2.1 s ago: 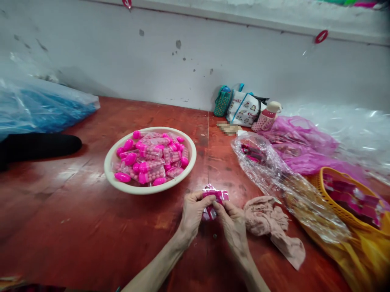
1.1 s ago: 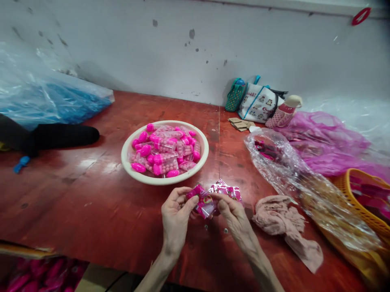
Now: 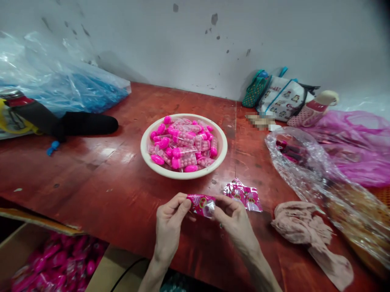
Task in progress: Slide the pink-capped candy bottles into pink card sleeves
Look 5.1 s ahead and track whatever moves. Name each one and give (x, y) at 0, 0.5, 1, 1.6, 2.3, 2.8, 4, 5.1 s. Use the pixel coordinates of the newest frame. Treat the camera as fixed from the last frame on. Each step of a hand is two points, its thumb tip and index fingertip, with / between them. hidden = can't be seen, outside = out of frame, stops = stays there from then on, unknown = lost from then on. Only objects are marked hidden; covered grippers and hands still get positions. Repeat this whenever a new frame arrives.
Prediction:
pink printed sleeve: (201, 205) (195, 205) (170, 204) (156, 198) (170, 197) (176, 201) (178, 202) (184, 198)
pink-capped candy bottle: hidden hidden hidden (197, 184) (192, 205) (194, 214) (197, 214) (198, 217)
left hand: (190, 200)/(195, 203) (187, 205)/(185, 208) (170, 199)/(173, 199) (150, 192)/(154, 189) (171, 191)/(170, 183) (183, 198)/(188, 193) (189, 203)/(197, 197) (189, 205)/(197, 199)
right hand: (208, 206)/(206, 200) (203, 201)/(198, 200) (207, 185)/(206, 180) (208, 194)/(207, 176) (204, 222)/(200, 206) (203, 227)/(200, 212) (201, 226)/(201, 212) (191, 222)/(193, 214)

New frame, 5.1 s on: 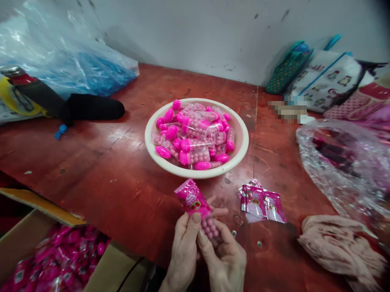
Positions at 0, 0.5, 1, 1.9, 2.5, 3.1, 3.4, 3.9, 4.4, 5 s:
pink printed sleeve: (193, 200) (182, 202) (178, 203) (205, 203) (215, 209) (195, 207) (198, 209) (174, 215) hidden hidden
pink-capped candy bottle: (208, 225) (198, 225) (192, 222) (194, 231) (200, 226) (196, 222) (199, 221) (176, 225) hidden hidden
left hand: (198, 211)/(207, 202) (183, 204)/(201, 206) (177, 207)/(197, 201) (197, 225)/(197, 221) (202, 228)/(196, 208) (195, 207)/(202, 207) (198, 209)/(202, 216) (183, 221)/(187, 224) unknown
right hand: (199, 232)/(202, 220) (197, 238)/(195, 225) (196, 232)/(188, 231) unknown

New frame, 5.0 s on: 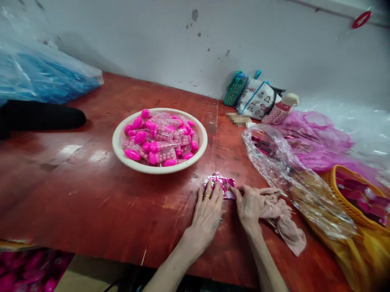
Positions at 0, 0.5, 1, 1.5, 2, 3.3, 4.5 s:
pink printed sleeve: (229, 188) (229, 188) (230, 189) (226, 189) (221, 190) (215, 192) (214, 198)
left hand: (222, 206)/(225, 189) (222, 208)/(224, 190) (226, 192)/(222, 181) (223, 184)/(226, 191) (223, 183)/(224, 185) (208, 184)/(210, 194) (211, 187)/(213, 191)
right hand: (234, 186)/(237, 192) (236, 185)/(236, 189) (241, 185)/(235, 192) (227, 186)/(226, 183) (226, 185)/(222, 187) (224, 190)/(217, 192) (223, 194)/(221, 208)

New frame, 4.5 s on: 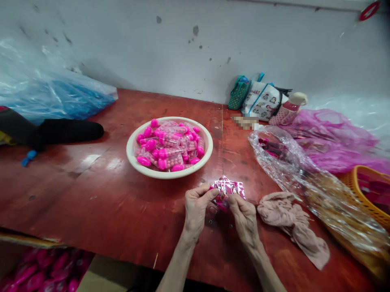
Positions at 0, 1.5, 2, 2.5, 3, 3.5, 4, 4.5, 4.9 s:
pink printed sleeve: (221, 202) (176, 196) (183, 192) (191, 191) (192, 191) (199, 190) (209, 195) (210, 209) (213, 209)
pink-capped candy bottle: hidden (197, 204) (203, 209) (209, 212) (212, 215) (218, 215) (227, 201) (226, 203) (226, 205)
left hand: (217, 191)/(220, 195) (170, 189)/(170, 186) (190, 193)/(192, 188) (196, 194)/(202, 195) (200, 194)/(204, 192) (203, 195)/(208, 199) (212, 201)/(218, 203) (209, 203)/(207, 202) (210, 205)/(207, 205)
right hand: (230, 198)/(229, 212) (192, 199)/(187, 201) (193, 210)/(196, 192) (200, 211)/(211, 190) (204, 217)/(206, 209) (211, 216)/(211, 209) (224, 205)/(220, 199) (219, 204)/(217, 215) (221, 202)/(219, 214)

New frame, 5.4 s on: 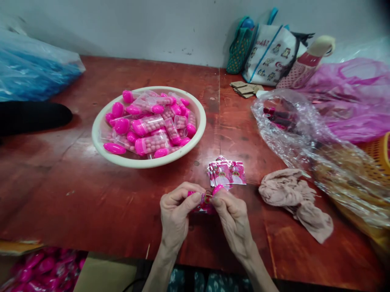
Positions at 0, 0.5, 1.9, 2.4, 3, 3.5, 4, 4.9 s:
pink printed sleeve: (203, 202) (196, 192) (198, 193) (193, 189) (202, 189) (209, 190) (208, 187) (231, 184)
pink-capped candy bottle: (221, 196) (230, 199) (226, 202) (217, 204) (224, 215) (228, 216) (225, 211) (221, 208)
left hand: (199, 193)/(202, 202) (187, 183)/(188, 186) (208, 198)/(206, 195) (206, 191)/(192, 175) (217, 199)/(217, 191) (220, 201)/(231, 198) (221, 201)/(228, 195) (230, 214)/(230, 212)
right hand: (217, 197)/(213, 212) (230, 200)/(232, 201) (231, 199)/(229, 198) (214, 207)/(212, 198) (217, 216)/(219, 203) (223, 219)/(219, 204) (220, 215)/(214, 205) (228, 201)/(223, 202)

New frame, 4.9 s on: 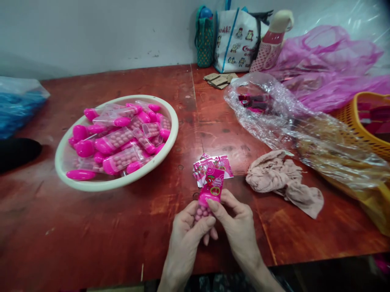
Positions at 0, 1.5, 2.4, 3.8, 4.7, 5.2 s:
pink printed sleeve: (213, 183) (190, 184) (187, 187) hidden hidden hidden
pink-capped candy bottle: (205, 211) (197, 204) (195, 204) hidden hidden hidden
pink printed sleeve: (225, 166) (225, 166) (225, 166) (225, 166) (190, 186) (185, 196)
left hand: (215, 215)/(216, 213) (189, 194)/(194, 192) (185, 195)/(195, 201) unknown
right hand: (210, 202)/(207, 204) (198, 211)/(198, 206) (195, 214)/(190, 214) (235, 177)/(240, 166) (197, 198)/(193, 193) (188, 199)/(193, 214)

